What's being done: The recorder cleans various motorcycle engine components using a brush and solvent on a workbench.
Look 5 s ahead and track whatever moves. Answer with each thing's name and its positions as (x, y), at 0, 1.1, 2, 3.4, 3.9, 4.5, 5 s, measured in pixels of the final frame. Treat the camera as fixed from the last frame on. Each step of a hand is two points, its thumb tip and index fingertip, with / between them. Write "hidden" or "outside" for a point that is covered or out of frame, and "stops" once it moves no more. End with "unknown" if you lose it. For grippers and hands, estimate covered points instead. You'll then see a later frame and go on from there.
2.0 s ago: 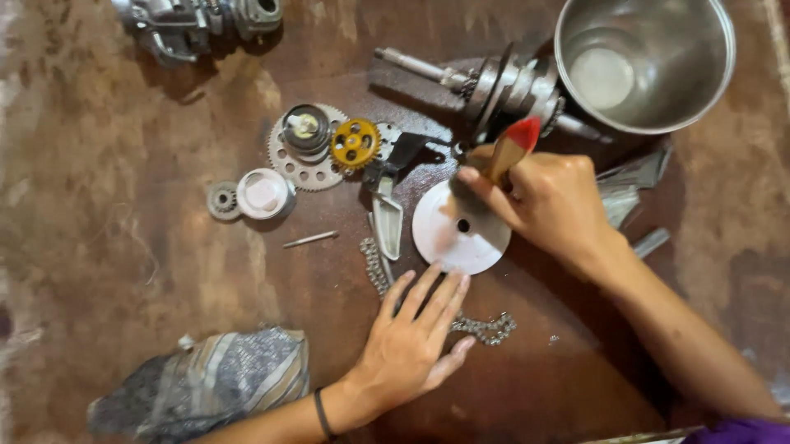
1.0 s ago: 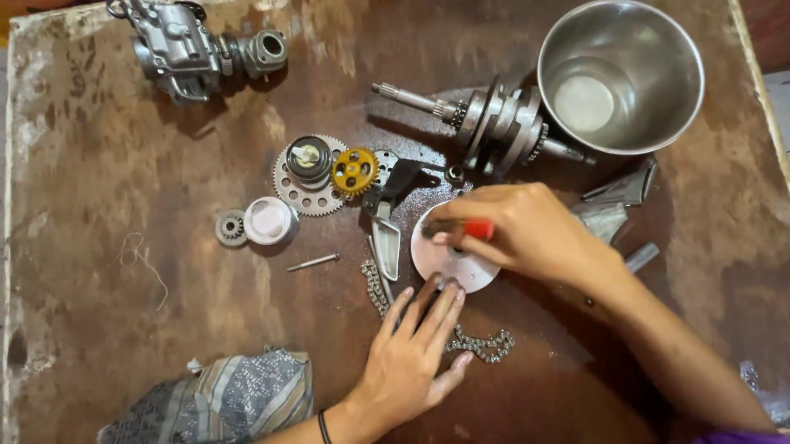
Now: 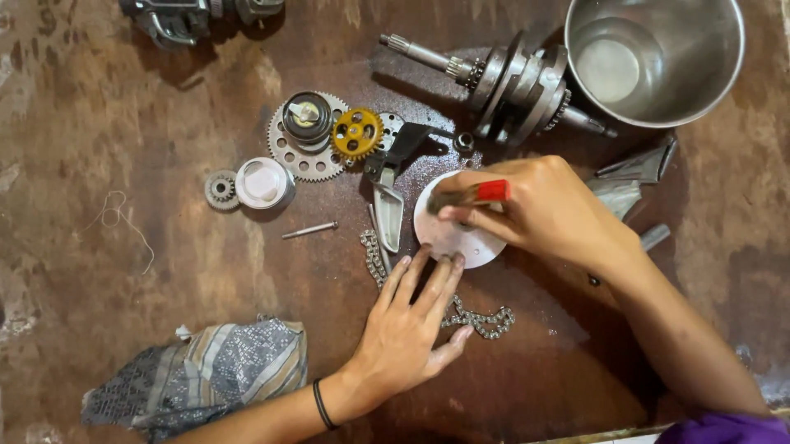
wooden paintbrush with red tip: (467, 197) (502, 174) (458, 161) (448, 171) (439, 186) (446, 202) (428, 217)
left hand: (469, 331)/(453, 261) (469, 331)/(454, 259) (468, 331)/(453, 260) (467, 334)/(451, 263) (467, 334)/(452, 263) (481, 370)/(483, 299) (481, 369)/(484, 293)
right hand: (462, 204)/(460, 188) (475, 207)/(481, 194) (442, 209)/(439, 190) (433, 203)/(431, 190) (431, 204)/(437, 187) (439, 225)/(432, 200) (424, 240)/(431, 219)

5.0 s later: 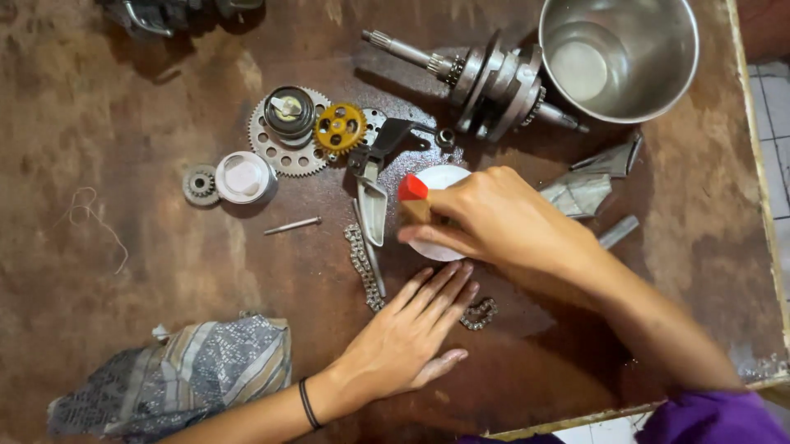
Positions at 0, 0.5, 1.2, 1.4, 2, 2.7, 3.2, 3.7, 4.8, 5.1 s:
wooden paintbrush with red tip: (416, 210) (407, 243) (438, 302) (454, 319) (432, 193) (474, 283) (532, 279) (533, 255) (542, 176) (554, 213)
left hand: (468, 358)/(470, 284) (468, 360)/(468, 285) (455, 384)/(481, 364) (461, 402)/(475, 381) (465, 399)/(464, 378) (450, 381)/(430, 375) (421, 290)/(432, 229) (423, 289)/(426, 232) stops
right hand: (412, 232)/(419, 212) (423, 248)/(403, 221) (429, 287)/(419, 255) (444, 301)/(429, 268) (426, 226)/(417, 195) (442, 269)/(440, 243) (493, 251)/(501, 232) (496, 224)/(496, 211) (483, 201)/(485, 187) (492, 218)/(497, 199)

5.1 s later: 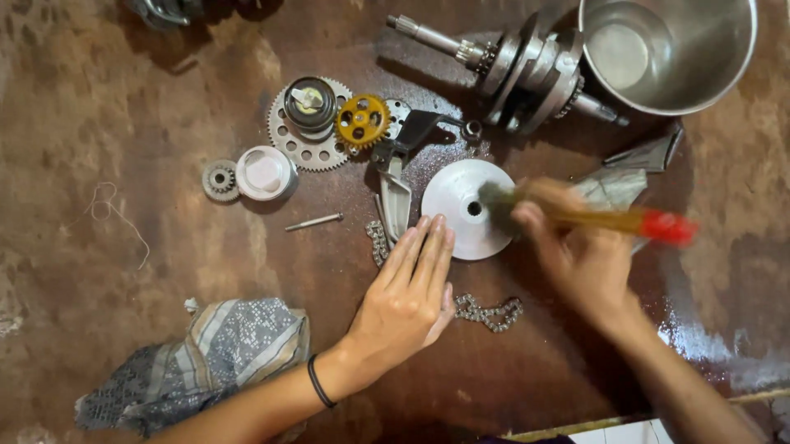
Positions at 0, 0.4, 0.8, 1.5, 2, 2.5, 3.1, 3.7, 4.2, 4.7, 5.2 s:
wooden paintbrush with red tip: (580, 216) (541, 214) (494, 184) (490, 152) (544, 181) (546, 175) (489, 160) (437, 234) (466, 204) (467, 182) (469, 171)
left hand: (443, 289)/(440, 231) (442, 291)/(442, 232) (448, 289)/(441, 230) (445, 294)/(442, 234) (437, 298)/(440, 235) (437, 299)/(441, 236) (450, 314)/(460, 266) (458, 317)/(463, 274) (465, 323)/(463, 274) (475, 330)/(462, 273) (475, 330)/(461, 271)
right hand: (513, 219)/(519, 199) (493, 203)/(498, 186) (465, 189)/(472, 177) (456, 191)/(468, 174) (500, 203)/(502, 185) (490, 201)/(495, 184) (460, 188)/(467, 169) (441, 227)/(451, 209) (458, 211)/(466, 190) (454, 203)/(463, 186) (451, 220)/(444, 198)

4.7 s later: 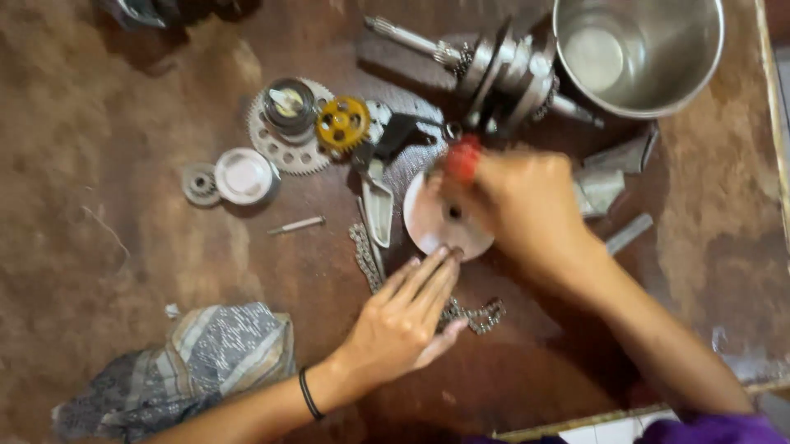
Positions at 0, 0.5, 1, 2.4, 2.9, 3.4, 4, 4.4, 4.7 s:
wooden paintbrush with red tip: (453, 174) (455, 162) (439, 170) (551, 261) (503, 296) (493, 286) (455, 293) (516, 252) (560, 233)
left hand: (462, 322)/(449, 265) (462, 321)/(448, 263) (464, 325)/(447, 268) (422, 242)/(430, 190) (417, 247)/(447, 185) (412, 242)/(447, 188) (412, 226)/(443, 189) (413, 236)/(446, 187) (428, 243)/(438, 193)
right hand: (440, 195)/(449, 178) (437, 212)/(430, 190) (434, 210)/(436, 197) (494, 249)/(503, 228) (476, 258)/(483, 234) (459, 253)/(463, 236) (436, 254)/(443, 231) (465, 245)/(474, 223) (497, 233)/(509, 213)

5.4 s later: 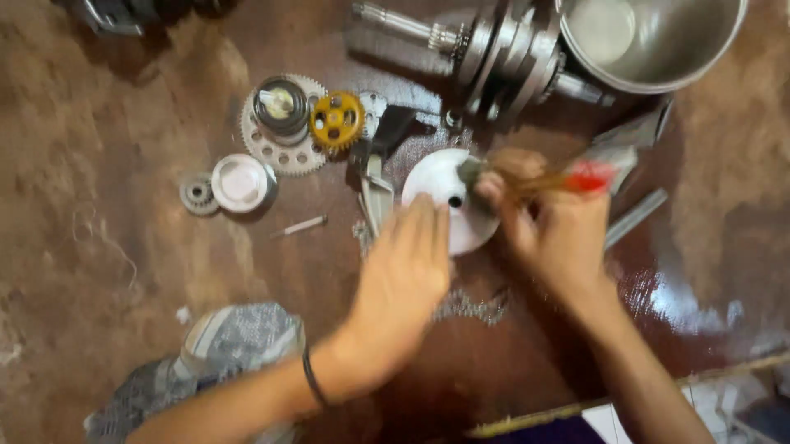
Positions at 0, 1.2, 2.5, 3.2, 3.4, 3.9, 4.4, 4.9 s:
wooden paintbrush with red tip: (537, 183) (421, 175) (466, 185) (455, 139) (433, 193) (436, 224) (497, 261) (528, 249)
left hand: (453, 281)/(438, 215) (498, 345)/(465, 266) (494, 354)/(476, 279) (493, 359)/(479, 284) (494, 358)/(478, 283) (495, 354)/(478, 281) (398, 308)/(402, 281) (400, 288)/(414, 238)
right hand: (489, 191)/(497, 176) (430, 231)/(410, 203) (447, 198)/(445, 176) (427, 184)/(429, 175) (421, 207)/(423, 193) (424, 222)/(425, 210) (456, 253)/(455, 232) (479, 241)/(480, 220)

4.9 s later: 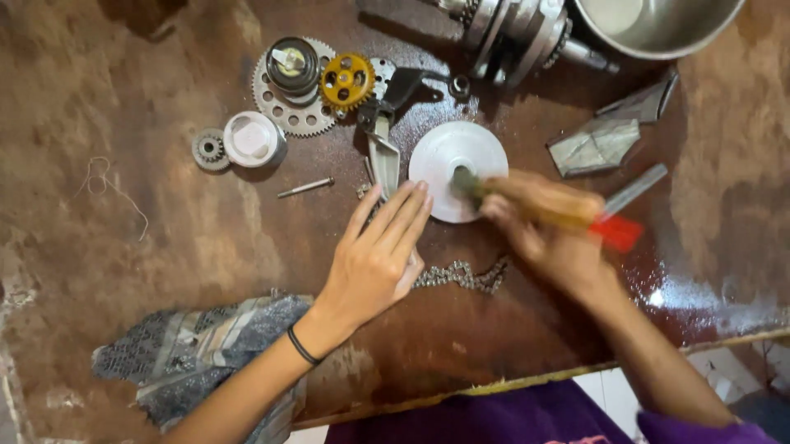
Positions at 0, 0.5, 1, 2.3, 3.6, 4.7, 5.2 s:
wooden paintbrush with red tip: (541, 211) (568, 152) (567, 112) (472, 131) (450, 160) (545, 134) (562, 157)
left hand: (409, 247)/(425, 196) (413, 250)/(422, 197) (415, 249)/(420, 198) (417, 254)/(424, 207) (425, 246)/(420, 206) unknown
right hand: (491, 202)/(492, 180) (499, 165)/(502, 147) (492, 152)/(492, 136) (460, 154)/(463, 132) (434, 168)/(441, 153) (490, 144)/(492, 128) (496, 176)/(499, 160)

